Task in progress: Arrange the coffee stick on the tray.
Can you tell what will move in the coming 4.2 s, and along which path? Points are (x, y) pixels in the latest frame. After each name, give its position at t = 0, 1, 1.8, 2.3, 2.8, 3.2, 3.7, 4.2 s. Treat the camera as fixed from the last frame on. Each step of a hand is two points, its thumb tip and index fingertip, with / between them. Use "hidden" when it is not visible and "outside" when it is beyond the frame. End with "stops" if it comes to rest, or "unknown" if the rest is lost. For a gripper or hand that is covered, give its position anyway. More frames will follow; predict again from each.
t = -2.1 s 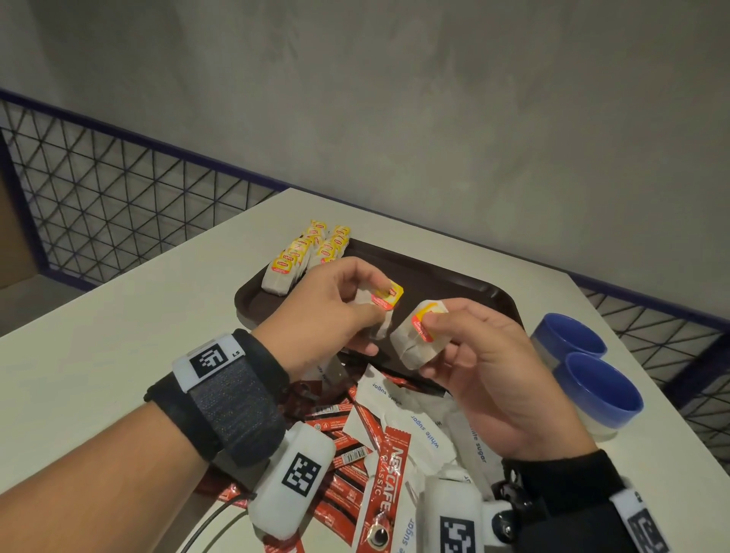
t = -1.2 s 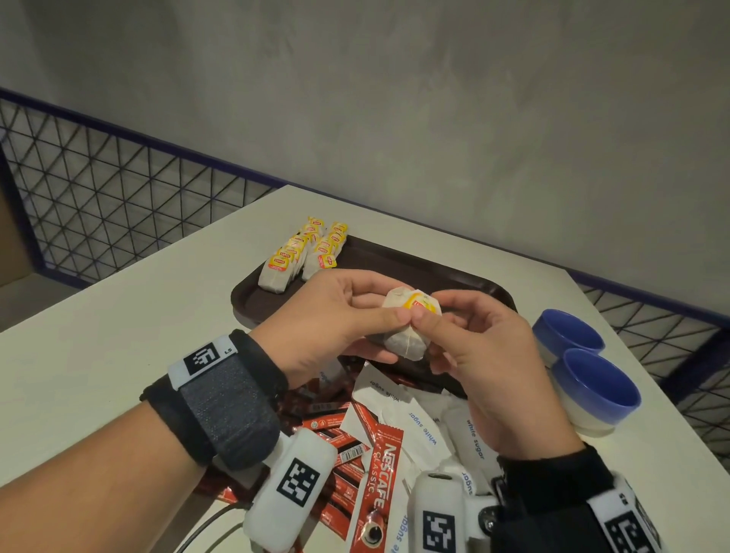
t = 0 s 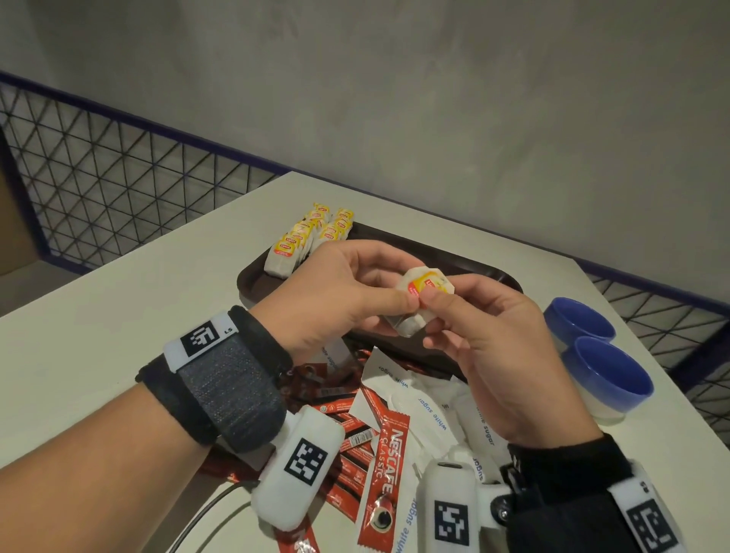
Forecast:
white tea bags with yellow tags: (420, 299) (321, 270) (314, 260) stops
left hand: (415, 302)/(425, 273) (229, 181)/(230, 183) (262, 216)/(262, 223) (278, 224)/(272, 237) (282, 226)/(279, 240) (286, 231)/(283, 244) (293, 237)/(291, 250) (292, 238)/(291, 254)
right hand: (429, 290)/(421, 285) (327, 271)/(331, 264) (317, 270)/(327, 262) (324, 270)/(321, 255) (320, 269)/(324, 264) (344, 249)/(348, 255) (340, 241)/(344, 248) (339, 237)/(340, 240)

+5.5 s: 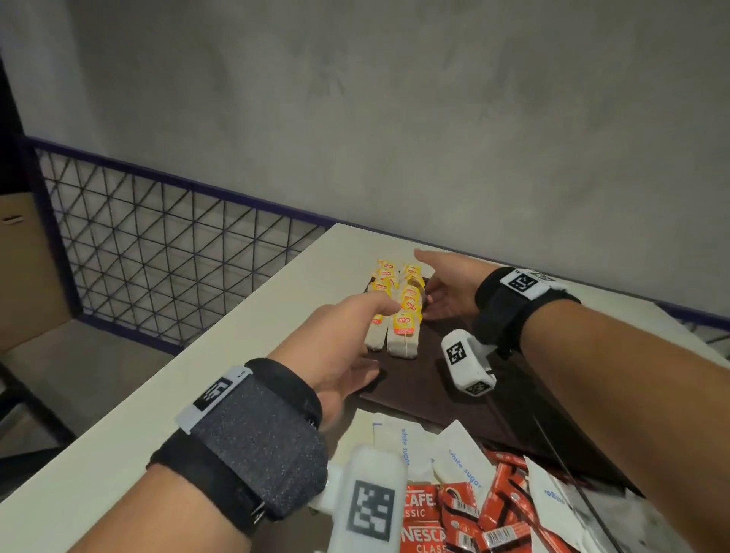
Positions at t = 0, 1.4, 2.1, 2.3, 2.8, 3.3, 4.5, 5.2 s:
red Nescafe coffee stick: hidden hidden hidden hidden hidden hidden (506, 550) outside
left hand: (398, 309)/(384, 323) (483, 469)/(439, 432) outside outside outside outside outside outside
right hand: (409, 256)/(410, 288) outside/(461, 551) outside outside outside outside outside outside

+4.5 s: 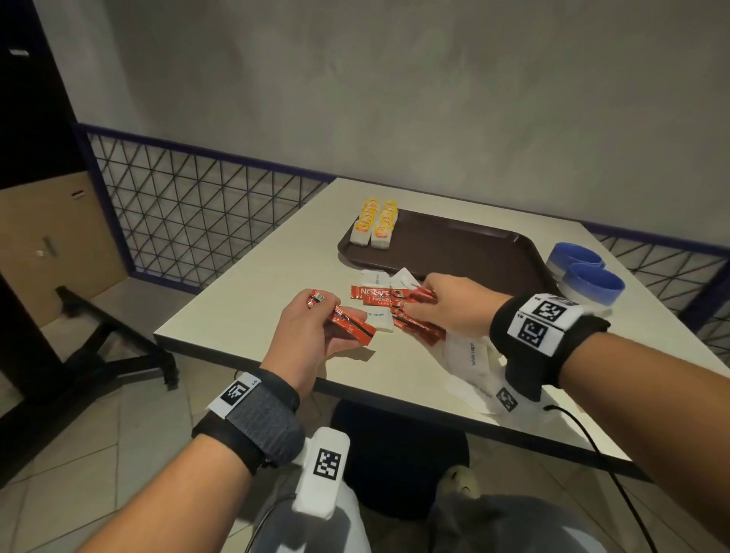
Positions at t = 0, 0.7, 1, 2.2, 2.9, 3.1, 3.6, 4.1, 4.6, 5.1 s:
bunch of red Nescafe sticks: (344, 322) (346, 322) (351, 320) (405, 211) (401, 210) (401, 210) (402, 211) (384, 208) (375, 214) (378, 212)
red Nescafe coffee stick: (413, 295) (404, 308) (422, 274) hidden (411, 180) (410, 183) (412, 187) (420, 170) (420, 214) (412, 216)
left hand: (332, 295)/(340, 303) (333, 296)/(342, 303) (338, 290)/(346, 297) (409, 187)/(417, 196) (406, 188)/(410, 196) (402, 189)/(407, 195) (402, 188)/(403, 197) (383, 190)/(390, 197) (373, 192)/(380, 201) (379, 194)/(383, 203)
right hand: (401, 308)/(419, 304) (410, 327)/(423, 311) (420, 290)/(420, 294) (412, 189)/(408, 176) (426, 178)/(427, 179) (424, 184)/(422, 182) (429, 179)/(423, 194) (434, 170)/(432, 178) (438, 211)/(432, 215) (430, 216)/(427, 214)

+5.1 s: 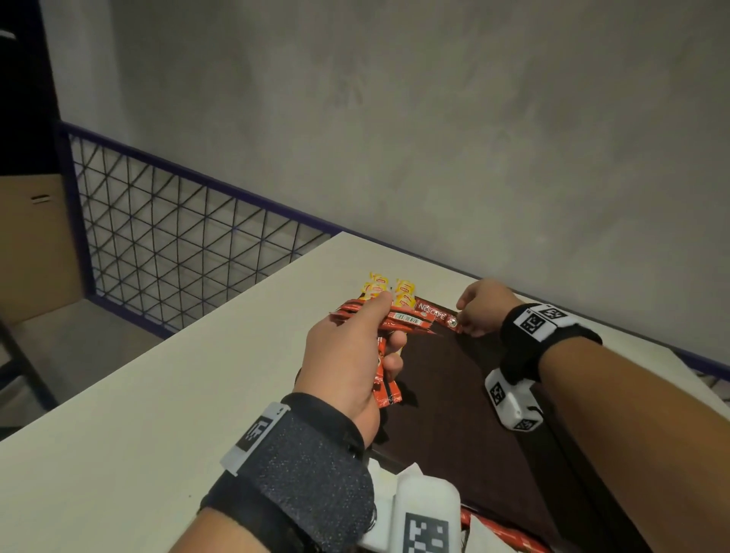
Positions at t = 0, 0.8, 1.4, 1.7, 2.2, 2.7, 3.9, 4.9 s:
bunch of red Nescafe sticks: (383, 325) (391, 321) (372, 313) (381, 316) (376, 323) (384, 325) stops
red Nescafe coffee stick: hidden (411, 317) (408, 304) (421, 306) (473, 284) (445, 324) (449, 338) (437, 322)
left hand: (390, 294)/(394, 307) (402, 292)/(402, 302) (399, 285)/(394, 299) (409, 286)/(405, 299) (386, 290)/(387, 303) (391, 294)/(393, 305) stops
right hand: (463, 317)/(460, 313) (454, 297)/(461, 298) (408, 328)/(402, 294) (436, 325)/(410, 301) (493, 291)/(483, 290) (464, 332)/(463, 326) (446, 328)/(472, 332) (464, 330)/(453, 314)

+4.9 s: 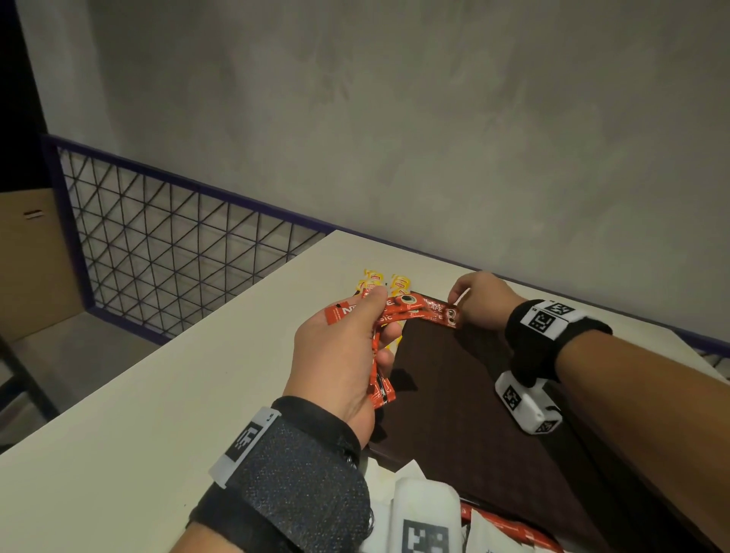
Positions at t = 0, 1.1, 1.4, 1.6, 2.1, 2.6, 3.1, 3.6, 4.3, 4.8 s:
bunch of red Nescafe sticks: (378, 319) (377, 322) (378, 321) (381, 322) (416, 315) (370, 314) (348, 300) (350, 307) (362, 328) (367, 331)
red Nescafe coffee stick: hidden hidden hidden (389, 307) (439, 286) (472, 285) (446, 324) (435, 323) stops
red Nescafe coffee stick: hidden hidden hidden hidden (426, 313) (386, 292) (376, 281) (382, 287) (392, 296) (454, 336)
left hand: (385, 288)/(386, 297) (388, 291)/(387, 298) (389, 291)/(388, 299) (397, 291)/(391, 298) (463, 300)/(440, 289) (402, 285)/(395, 280) (377, 277)/(371, 279) (382, 279)/(375, 284) (404, 291)/(395, 301) (365, 267)/(374, 289)
right hand: (461, 322)/(450, 306) (435, 318)/(440, 301) (433, 322)/(433, 308) (432, 282)/(439, 284) (483, 312)/(486, 306) (512, 297)/(507, 296) (472, 335)/(469, 334) (460, 336)/(465, 330) (412, 303)/(410, 315) (468, 340)/(464, 339)

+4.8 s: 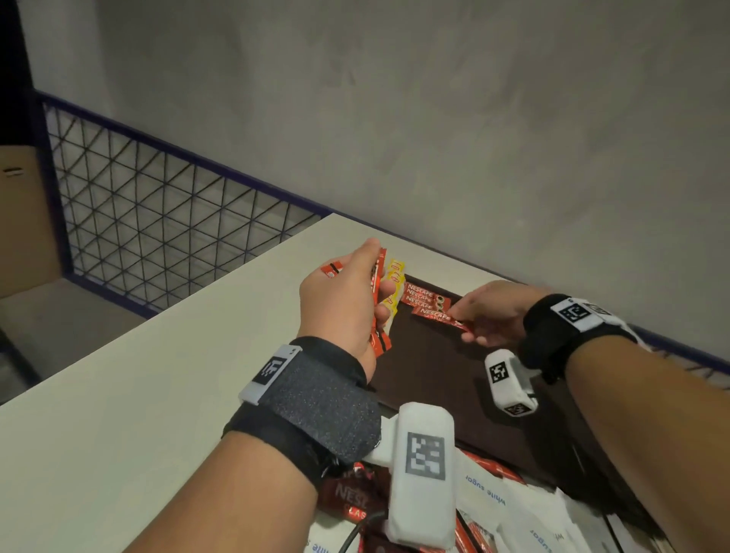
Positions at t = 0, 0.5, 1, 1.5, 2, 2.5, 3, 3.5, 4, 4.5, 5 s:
bunch of red Nescafe sticks: (374, 296) (380, 295) (382, 296) (383, 298) (393, 326) (453, 375) (459, 343) (502, 377) (521, 357) (510, 363) (525, 358)
red Nescafe coffee stick: (440, 317) (426, 315) (419, 311) (417, 308) (427, 315) (427, 315) (427, 315) hidden hidden hidden hidden
red Nescafe coffee stick: hidden hidden hidden (384, 282) (401, 294) (517, 379) (539, 423) (553, 389) (548, 388) (530, 385) (542, 335)
left hand: (377, 240)/(383, 260) (382, 241)/(388, 262) (386, 245)/(391, 265) (383, 249)/(390, 267) (392, 278)/(409, 268) (466, 343)/(491, 341) (457, 312)/(512, 319) (508, 345)/(519, 345) (541, 360)/(518, 353) (518, 344)/(514, 348) (509, 321)/(501, 322)
right hand: (454, 318)/(451, 318) (441, 313)/(451, 316) (438, 322)/(446, 322) (434, 317)/(447, 321) (451, 267)/(459, 278) (532, 368)/(525, 366) (553, 395)/(579, 407) (543, 369)/(528, 353) (556, 363)/(543, 335) (551, 364)/(541, 354) (578, 360)/(589, 334)

